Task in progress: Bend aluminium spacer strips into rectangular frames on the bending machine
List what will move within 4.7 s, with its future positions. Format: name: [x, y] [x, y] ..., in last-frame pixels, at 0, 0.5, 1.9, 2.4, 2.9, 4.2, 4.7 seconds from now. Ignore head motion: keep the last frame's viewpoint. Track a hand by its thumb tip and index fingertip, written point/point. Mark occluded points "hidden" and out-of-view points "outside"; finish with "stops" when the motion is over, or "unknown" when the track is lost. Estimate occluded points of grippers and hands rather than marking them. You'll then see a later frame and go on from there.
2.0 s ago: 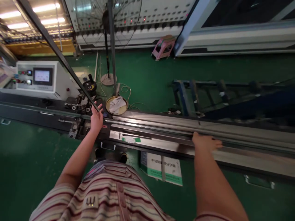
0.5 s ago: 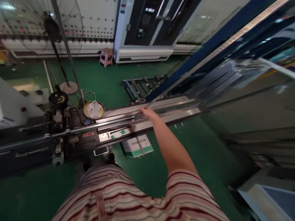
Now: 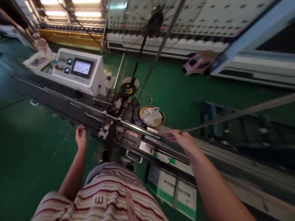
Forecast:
rectangular aluminium spacer frame: [124, 122] [92, 111] outside outside [193, 148] [114, 114] [88, 109]
left hand: [85, 130]/[83, 126] [66, 134]/[66, 132] [164, 123]/[142, 109] [202, 133]/[193, 116] [144, 116]/[140, 103] [78, 103]/[65, 96] [68, 126]/[64, 123]
right hand: [169, 132]/[166, 133] [123, 116]/[121, 118] unknown

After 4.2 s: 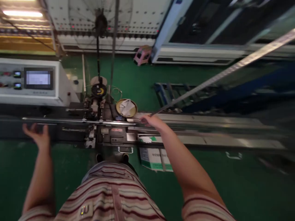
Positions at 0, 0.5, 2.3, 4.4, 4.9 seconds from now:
rectangular aluminium spacer frame: [94, 122] [64, 127] [206, 125] [124, 122] [88, 124]
left hand: [48, 126]/[25, 124] [43, 158]/[36, 157] [166, 114]/[158, 103] unknown
right hand: [142, 117]/[139, 119] [99, 119]/[97, 122] [232, 120]/[255, 120] [177, 110]/[172, 115] unknown

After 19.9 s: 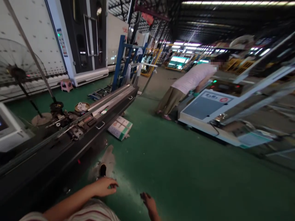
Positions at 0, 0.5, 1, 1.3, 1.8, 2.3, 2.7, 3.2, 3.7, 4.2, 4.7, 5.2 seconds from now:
thin black stick tool: hidden [108, 110] [108, 110] [108, 110] [110, 111] [111, 106] [112, 106] [111, 106] [112, 107] [112, 107] [112, 108] [111, 113]
left hand: [115, 191]/[119, 188] [120, 122]/[122, 122] [117, 112]/[115, 112] [121, 108]/[119, 108] [115, 109]/[113, 111] [112, 99]/[108, 100] [110, 97]/[109, 100] [109, 99]/[109, 102] [107, 99]/[109, 101] [107, 101]/[108, 102] [109, 101]/[109, 103] [106, 110]/[106, 111]

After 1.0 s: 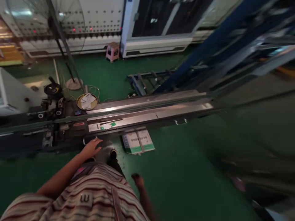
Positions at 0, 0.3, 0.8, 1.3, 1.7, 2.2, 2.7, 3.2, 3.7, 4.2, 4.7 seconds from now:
thin black stick tool: [111, 122] [111, 122] [112, 124] [103, 129] [101, 133] [99, 134] [97, 136] [97, 137] [97, 137] [105, 134] [110, 126]
left hand: [101, 148]/[104, 141] [111, 148]/[112, 142] [97, 146]/[97, 142] [93, 131]/[91, 126] [89, 129]/[90, 130] [84, 131]/[88, 132] [81, 130]/[85, 134] [80, 132]/[84, 133] [83, 135]/[86, 135] [79, 139]/[83, 137] [78, 143]/[81, 140]

